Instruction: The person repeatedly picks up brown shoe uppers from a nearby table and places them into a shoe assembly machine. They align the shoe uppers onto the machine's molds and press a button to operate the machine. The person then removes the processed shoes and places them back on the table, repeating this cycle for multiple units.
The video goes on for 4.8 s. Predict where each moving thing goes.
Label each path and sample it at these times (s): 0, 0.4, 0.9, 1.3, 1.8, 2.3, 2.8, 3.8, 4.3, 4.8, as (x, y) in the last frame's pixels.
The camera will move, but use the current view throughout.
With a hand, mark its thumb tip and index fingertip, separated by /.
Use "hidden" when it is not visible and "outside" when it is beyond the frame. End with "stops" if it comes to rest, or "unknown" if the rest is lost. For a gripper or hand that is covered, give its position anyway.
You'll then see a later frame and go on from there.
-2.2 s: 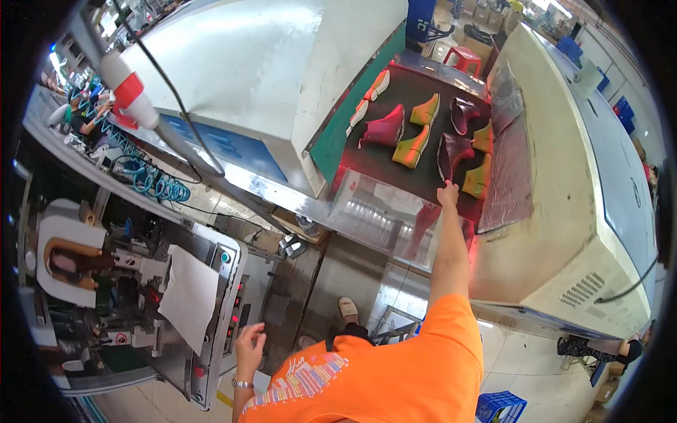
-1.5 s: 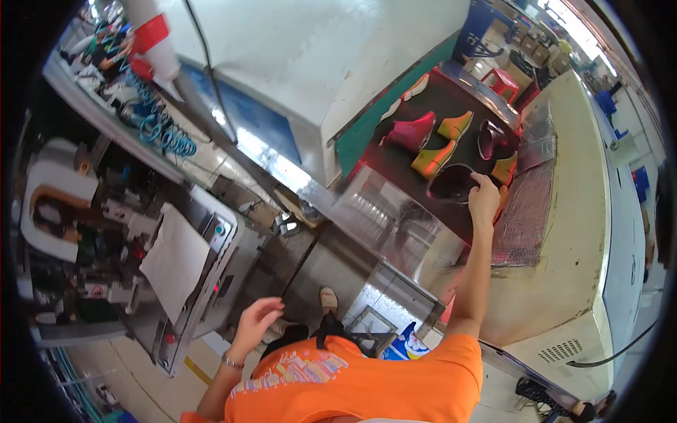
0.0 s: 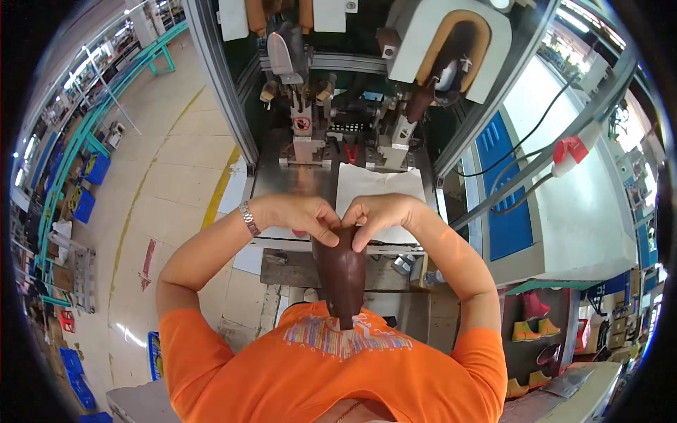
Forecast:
brown leather shoe upper: (341, 270) (332, 284) (310, 236) (291, 83) (296, 72) (300, 81) (276, 124) (325, 176) (292, 70) (309, 65)
left hand: (333, 246)/(332, 244) (333, 256)/(317, 248) (287, 203)/(289, 192) (260, 49)/(265, 45) (267, 44)/(263, 42) (270, 61)/(269, 57) (232, 74)/(263, 65) (281, 156)/(302, 146) (260, 53)/(265, 52) (277, 46)/(281, 45)
right hand: (356, 251)/(350, 247) (344, 259)/(348, 254) (343, 196)/(336, 196) (321, 52)/(321, 48) (314, 42)/(322, 40) (324, 48)/(333, 46) (320, 67)/(324, 56) (349, 149)/(342, 142) (322, 55)/(319, 51) (332, 51)/(331, 46)

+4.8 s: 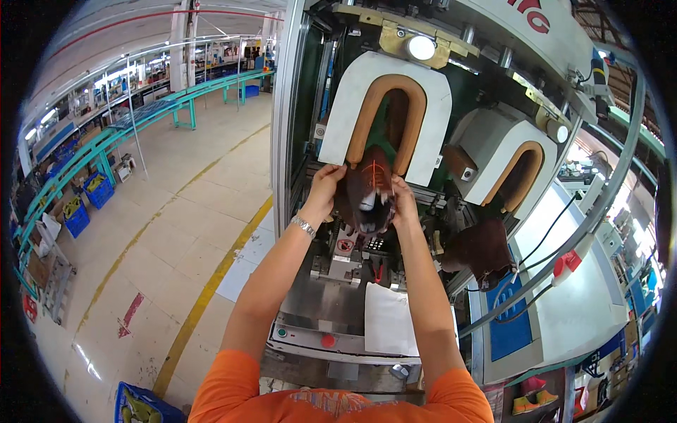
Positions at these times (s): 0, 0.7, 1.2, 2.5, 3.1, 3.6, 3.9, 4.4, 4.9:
left hand: (344, 168)/(347, 168) (368, 229)/(374, 217) (356, 245)/(369, 227) (337, 219)/(338, 225) (344, 232)/(341, 235) (344, 231)/(343, 233) (345, 231)/(345, 231) (343, 231)/(342, 233) (276, 334)/(262, 319)
right hand: (387, 182)/(387, 177) (375, 238)/(363, 236) (359, 230)/(350, 226) (366, 229)/(364, 230) (365, 229)/(363, 224) (363, 234)/(361, 231) (362, 236)/(364, 231) (360, 238)/(359, 234) (488, 300)/(490, 297)

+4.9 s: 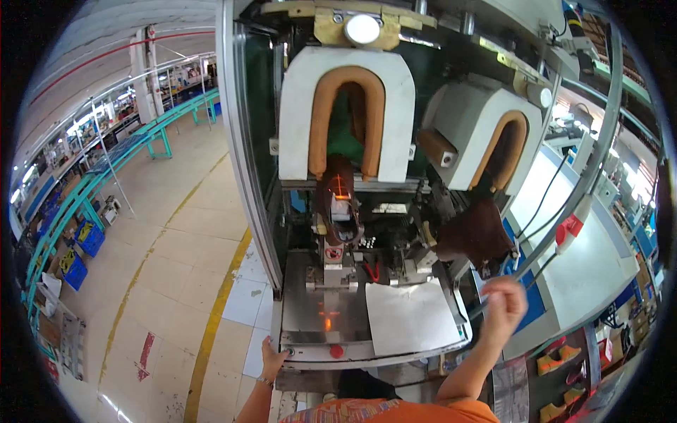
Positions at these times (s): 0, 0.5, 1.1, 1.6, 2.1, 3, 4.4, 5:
brown leather shoe upper: (475, 235) (481, 238) (474, 375) (517, 415) (574, 341) (591, 326) hidden hidden
brown leather shoe upper: hidden hidden (577, 368) (577, 368) (577, 368) (580, 364) (483, 269) (473, 231)
left hand: (286, 351)/(270, 338) (323, 331)/(318, 313) (483, 373)/(485, 365) (526, 371)/(529, 349) (564, 322)/(574, 305) (565, 322)/(574, 306) (471, 239)/(471, 230) (491, 284)/(503, 265)
right hand: (492, 291)/(493, 288) (522, 248)/(525, 240) (526, 376)/(539, 364) (522, 415)/(523, 416) (568, 356)/(565, 362) (589, 369)/(590, 364) (507, 239)/(505, 236) (470, 266)/(450, 263)

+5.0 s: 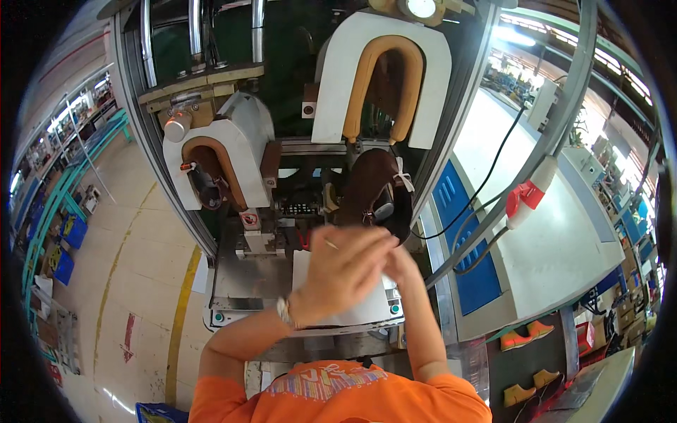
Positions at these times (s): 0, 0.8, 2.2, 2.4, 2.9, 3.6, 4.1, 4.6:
left hand: (377, 261)/(388, 239) (377, 280)/(385, 250) (382, 270)/(394, 240) (382, 268)/(395, 243) (400, 267)/(403, 257) (399, 231)/(404, 244) (408, 230)/(413, 239) (408, 236)/(406, 246)
right hand: (387, 235)/(368, 231) (375, 211)/(364, 205) (380, 217)/(372, 211) (381, 220)/(374, 214) (380, 219)/(373, 213) (374, 249)/(367, 243) (377, 249)/(371, 243) (380, 254)/(374, 248)

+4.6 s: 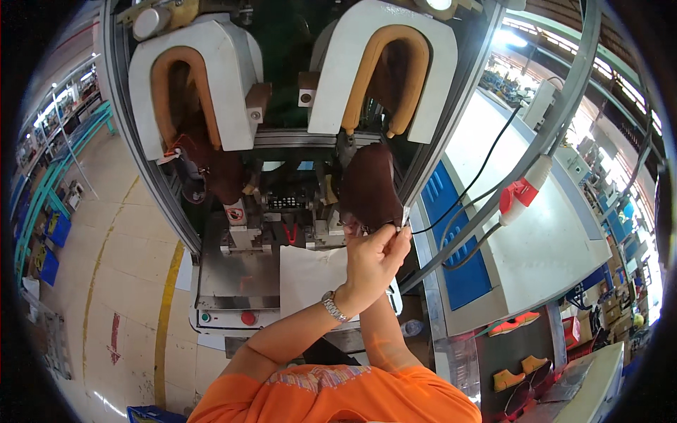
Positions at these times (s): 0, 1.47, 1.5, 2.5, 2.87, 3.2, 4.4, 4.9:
brown leather shoe upper: (371, 188) (372, 187) (372, 187) (369, 187) (373, 188) (369, 187) (371, 159) (373, 163)
left hand: (406, 233)/(404, 243) (362, 289)/(366, 295) (363, 290)/(368, 297) (389, 320)/(393, 314) (383, 318)/(387, 314) (385, 314)/(389, 312) (383, 321)/(390, 312) (381, 330)/(389, 318)
right hand: (369, 249)/(363, 244) (377, 294)/(378, 295) (372, 294)/(371, 296) (405, 224)/(386, 241) (406, 224)/(386, 243) (405, 220)/(384, 241) (381, 150)/(369, 171) (388, 161)/(378, 179)

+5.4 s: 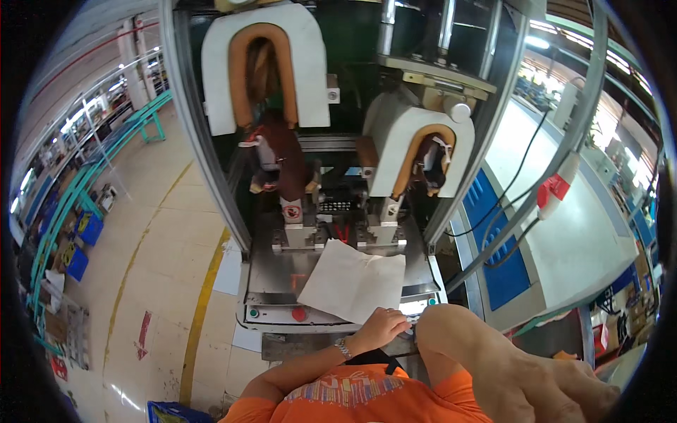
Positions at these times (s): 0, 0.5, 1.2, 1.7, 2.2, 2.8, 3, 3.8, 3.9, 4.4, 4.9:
brown leather shoe upper: (281, 161) (279, 172) (419, 284) (473, 371) (543, 340) (537, 337) stops
brown leather shoe upper: (551, 396) (551, 396) (551, 396) (551, 396) (551, 396) (551, 396) (556, 386) (494, 299) (472, 303) (328, 329) (273, 302)
left hand: (407, 327)/(401, 327) (313, 278)/(321, 284) (386, 298)/(399, 278) (479, 366)/(483, 362) (477, 344)/(478, 340) (363, 377)/(359, 372) (376, 369)/(375, 366) (468, 282)/(475, 276) (450, 288)/(458, 272) (329, 301)/(327, 303) (269, 269)/(273, 272)
right hand: outside (271, 148)/(268, 134) (493, 230)/(488, 220) (467, 399)/(487, 385) (549, 349)/(557, 346) (530, 403)/(538, 403) (549, 394)/(557, 391) (509, 359)/(502, 355) (517, 318)/(510, 314) (350, 299)/(336, 292) (303, 270)/(315, 267)

